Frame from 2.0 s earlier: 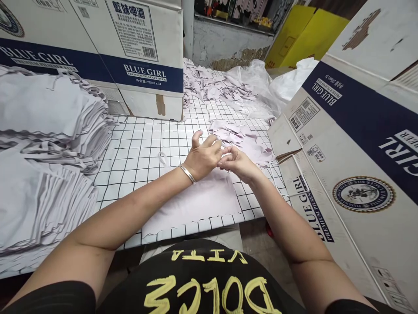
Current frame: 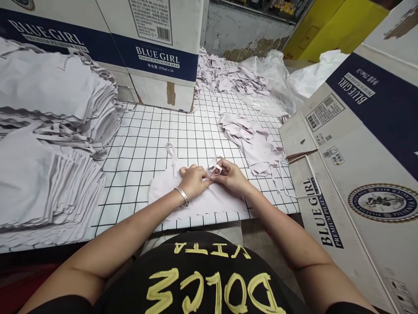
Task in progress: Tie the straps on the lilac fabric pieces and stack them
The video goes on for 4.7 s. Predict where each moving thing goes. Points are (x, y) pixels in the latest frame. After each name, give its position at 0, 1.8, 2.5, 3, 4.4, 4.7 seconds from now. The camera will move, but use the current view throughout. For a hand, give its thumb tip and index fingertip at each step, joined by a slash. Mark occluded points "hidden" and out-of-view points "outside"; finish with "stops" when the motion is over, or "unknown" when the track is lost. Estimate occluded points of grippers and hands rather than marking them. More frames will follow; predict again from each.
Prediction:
lilac fabric piece with straps: (199, 199) (2, 53) outside outside stops
lilac fabric piece with straps: (248, 140) (248, 140) (248, 140) (248, 140) (246, 117) (251, 115)
right hand: (211, 179)/(218, 172) (102, 21)/(100, 14) (15, 211)/(20, 202) (216, 140)/(215, 139) (234, 124)/(236, 124) (245, 136)/(249, 135)

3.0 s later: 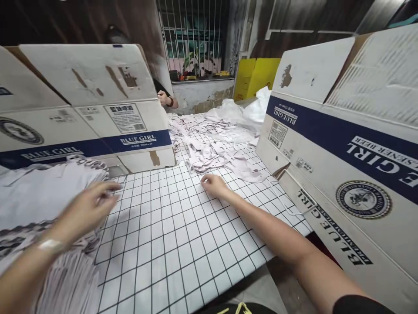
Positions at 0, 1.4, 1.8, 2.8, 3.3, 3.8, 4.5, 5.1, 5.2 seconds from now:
lilac fabric piece with straps: (219, 159) (213, 168) (216, 166) hidden hidden (208, 167) (198, 174) stops
left hand: (139, 187)/(140, 184) (200, 157)/(198, 161) (198, 149)/(200, 152) outside unknown
right hand: (203, 185)/(202, 184) (214, 166)/(216, 165) (225, 174)/(229, 172) unknown

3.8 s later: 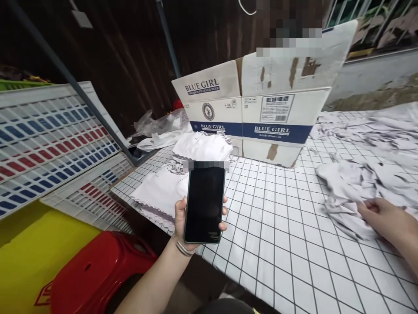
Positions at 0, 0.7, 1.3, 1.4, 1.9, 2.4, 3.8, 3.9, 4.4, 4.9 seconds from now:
lilac fabric piece with straps: (353, 194) (364, 197) stops
black smartphone: (204, 204) (239, 219) (249, 229) (250, 228) (254, 231) (254, 226) stops
left hand: (188, 195)/(214, 188) (223, 208)/(251, 209) (231, 215)/(257, 220) (233, 214)/(260, 224) (236, 216)/(270, 221) (236, 214)/(267, 223) (234, 213)/(264, 219) (234, 212)/(265, 217) (233, 212)/(264, 218) (234, 214)/(260, 219)
right hand: (354, 204)/(369, 211) (327, 226)/(345, 216) (267, 279)/(264, 247) (280, 267)/(273, 239) (343, 217)/(349, 187) (273, 296)/(263, 257) (272, 287)/(265, 247) (281, 283)/(274, 248) (289, 276)/(275, 246) (252, 301)/(246, 259)

